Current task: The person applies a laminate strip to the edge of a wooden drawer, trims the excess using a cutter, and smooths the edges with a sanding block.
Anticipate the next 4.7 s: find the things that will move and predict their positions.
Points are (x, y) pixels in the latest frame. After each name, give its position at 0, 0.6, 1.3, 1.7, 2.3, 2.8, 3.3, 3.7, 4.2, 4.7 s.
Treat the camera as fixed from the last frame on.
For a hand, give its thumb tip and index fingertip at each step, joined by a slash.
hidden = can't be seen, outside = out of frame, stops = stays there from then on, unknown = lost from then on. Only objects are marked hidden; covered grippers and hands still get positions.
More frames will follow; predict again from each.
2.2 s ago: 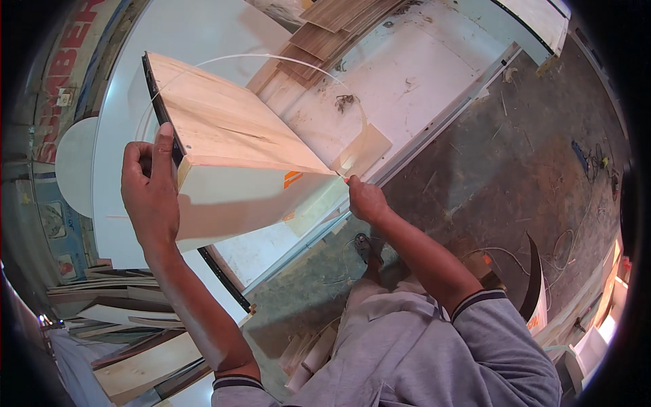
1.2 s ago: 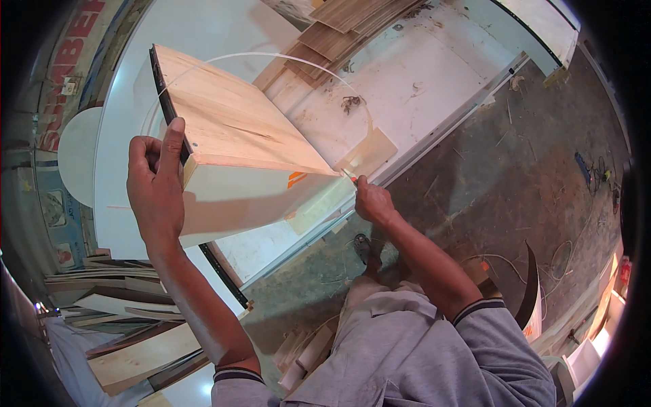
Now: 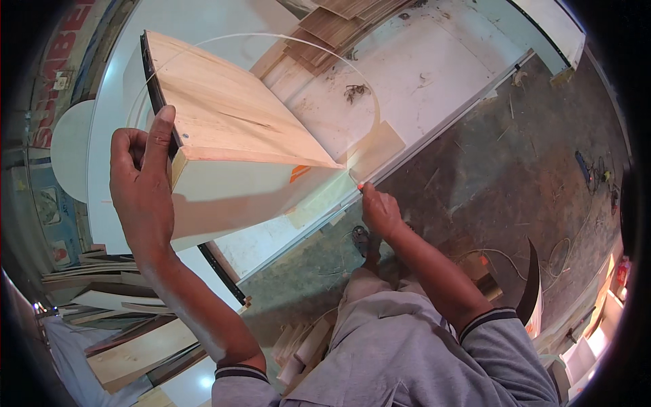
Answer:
wooden drawer with black slide rail: (236, 142) (235, 144) (236, 141) (230, 157) (199, 216) (186, 160) (189, 159) (197, 159) stops
orange and black cutter: (360, 187) (355, 172) (357, 179) (363, 179) (329, 223) hidden hidden hidden hidden hidden
left hand: (169, 105)/(154, 151) (171, 104)/(156, 149) (169, 106)/(155, 149) (172, 107)/(158, 145) (202, 210)/(184, 131) (217, 178)/(198, 124) (216, 177)/(199, 123) (240, 193)/(197, 114) unknown
right hand: (368, 198)/(369, 190) (361, 186)/(363, 179) (365, 195)/(366, 185) (364, 196)/(370, 188) (330, 231)/(338, 225) (327, 217)/(333, 205) (327, 209)/(334, 198) (314, 223)/(314, 201) (319, 230)/(324, 211) (329, 222)/(335, 213)

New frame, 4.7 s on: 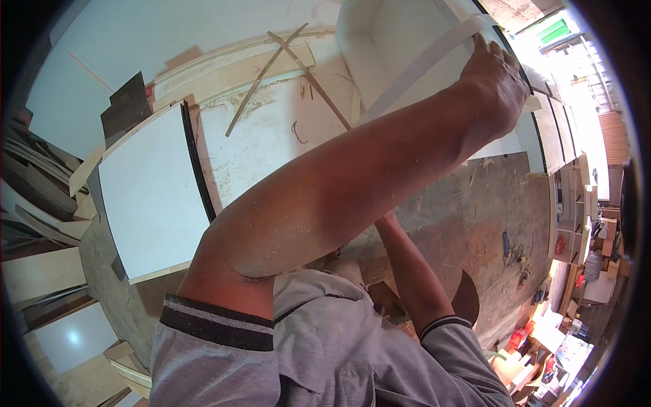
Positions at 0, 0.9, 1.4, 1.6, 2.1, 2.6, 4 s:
wooden drawer with black slide rail: (412, 56) (412, 39) (505, 84) (498, 80) (520, 96) (523, 98) (498, 100)
orange and black cutter: hidden hidden (416, 184) (417, 169) (429, 150) (428, 167) (402, 171)
left hand: (484, 102)/(511, 81) (484, 99)/(510, 80) (496, 109)/(506, 68) (485, 109)/(483, 77) (514, 110)/(513, 92) (516, 106)/(518, 88) (530, 101)/(518, 82)
right hand: (358, 189)/(362, 184) (369, 183)/(374, 177) (406, 178)/(414, 181) (409, 163)/(415, 167) (424, 142)/(428, 145) (423, 162)/(424, 163) (391, 166)/(395, 175)

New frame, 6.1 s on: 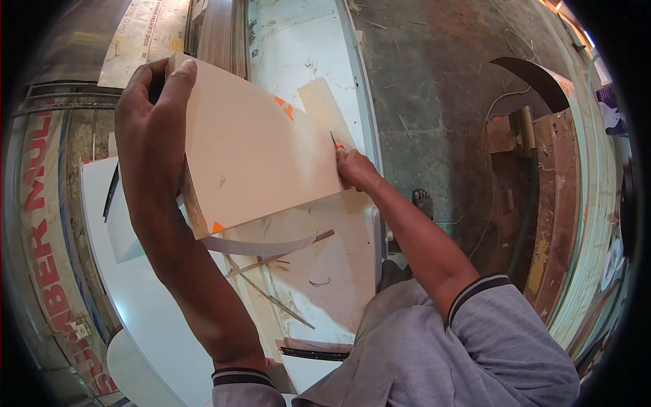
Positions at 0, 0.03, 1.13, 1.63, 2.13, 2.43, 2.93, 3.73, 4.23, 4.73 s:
wooden drawer with black slide rail: (234, 158) (233, 158) (248, 171) (234, 162) (232, 163) (232, 166) (236, 165) (243, 175) (231, 172) (200, 178)
orange and black cutter: (340, 149) (339, 152) (366, 214) (345, 148) (335, 144) (337, 148) (348, 171) (366, 217) (359, 135) (378, 89)
left hand: (186, 62)/(186, 69) (186, 62)/(186, 70) (185, 59)/(185, 64) (184, 64)/(181, 69) (183, 61)/(188, 68) (181, 66)/(182, 73) (182, 64)/(183, 69) (182, 62)/(181, 67) (187, 53)/(180, 64) (97, 122)/(131, 106)
right hand: (339, 151)/(346, 166) (339, 152)/(346, 167) (364, 216)/(372, 221) (346, 147)/(351, 165) (335, 143)/(342, 159) (337, 149)/(345, 166) (347, 171)/(354, 185) (364, 219)/(372, 223) (353, 157)/(355, 151) (375, 115)/(375, 110)

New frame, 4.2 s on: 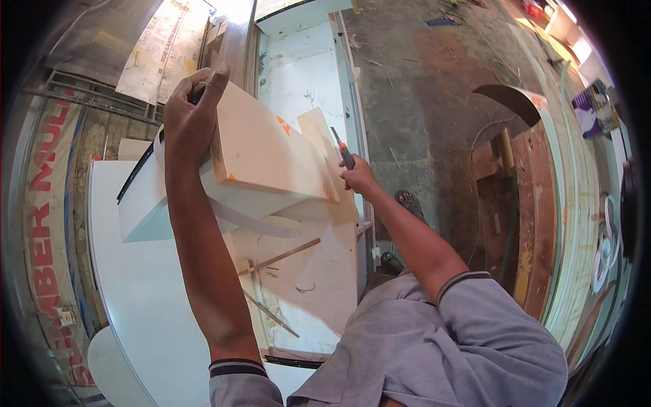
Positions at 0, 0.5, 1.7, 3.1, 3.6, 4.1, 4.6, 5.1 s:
wooden drawer with black slide rail: (239, 168) (207, 175) stops
orange and black cutter: (345, 153) (365, 121) (320, 114) stops
long white laminate strip: (234, 216) (234, 216) (151, 182) (24, 131) hidden hidden (237, 376) (235, 367)
left hand: (225, 70)/(214, 78) (159, 99)/(175, 99) (175, 230)/(186, 225) unknown
right hand: (341, 174)/(343, 169) (362, 139)/(363, 135) (288, 115)/(281, 107) (147, 34)/(143, 67) (111, 54)/(117, 73) (135, 67)/(149, 65) (239, 274)/(233, 245) (231, 83)/(223, 80)

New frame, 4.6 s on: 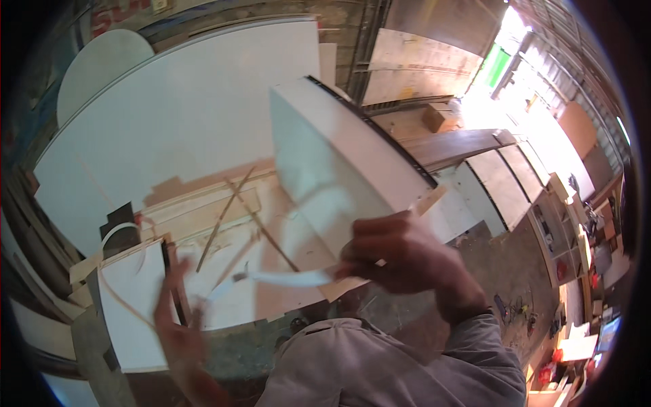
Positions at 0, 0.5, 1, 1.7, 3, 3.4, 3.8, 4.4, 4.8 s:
long white laminate strip: (229, 280) (264, 291) (232, 285) (189, 254) (200, 257) (212, 263) (220, 264) (235, 259) (246, 259)
left hand: (198, 294)/(186, 268) (386, 268)/(380, 276) (402, 259)/(398, 253) (392, 248)/(386, 238) (386, 247)/(383, 240) (384, 249)/(383, 242) (380, 250)/(381, 242) stops
right hand: (345, 273)/(364, 263) (448, 219)/(446, 206) (453, 198)/(449, 189) (449, 192)/(446, 188) (445, 195)/(444, 183) (449, 200)/(446, 190) (444, 202)/(442, 189) (434, 219)/(428, 200) (433, 217)/(427, 198)

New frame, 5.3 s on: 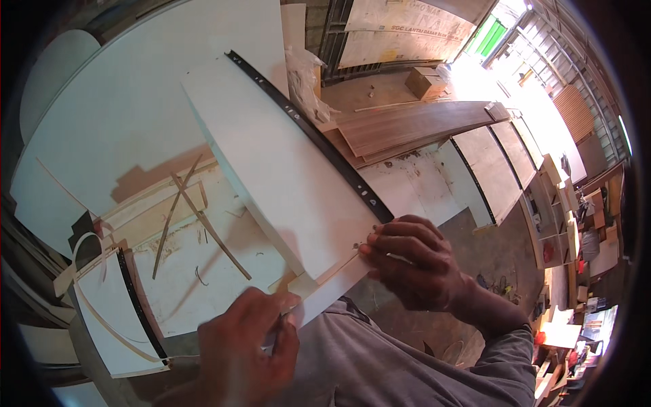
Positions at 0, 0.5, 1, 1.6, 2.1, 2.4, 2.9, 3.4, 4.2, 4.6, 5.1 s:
long white laminate strip: (173, 358) (230, 361) (260, 362) (220, 370) (259, 372) (284, 361) (303, 333) (306, 334) (300, 320) (280, 329) (264, 325)
left hand: (285, 321)/(290, 298) (321, 310)/(321, 289) (316, 299)/(316, 284) (374, 252)/(371, 225) (358, 249)/(358, 228) (364, 256)/(358, 235) (366, 258)/(363, 232) (372, 249)/(370, 223) (299, 324)/(250, 322) (301, 321)/(271, 309) (300, 317)/(272, 302)
right hand: (377, 274)/(367, 253) (410, 232)/(406, 207) (392, 236)/(395, 218) (398, 223)/(389, 203) (394, 228)/(390, 220) (395, 233)/(382, 205) (374, 241)/(375, 223) (373, 241)/(374, 223) (389, 241)/(382, 214) (389, 246)/(381, 217) (383, 232)/(378, 215)

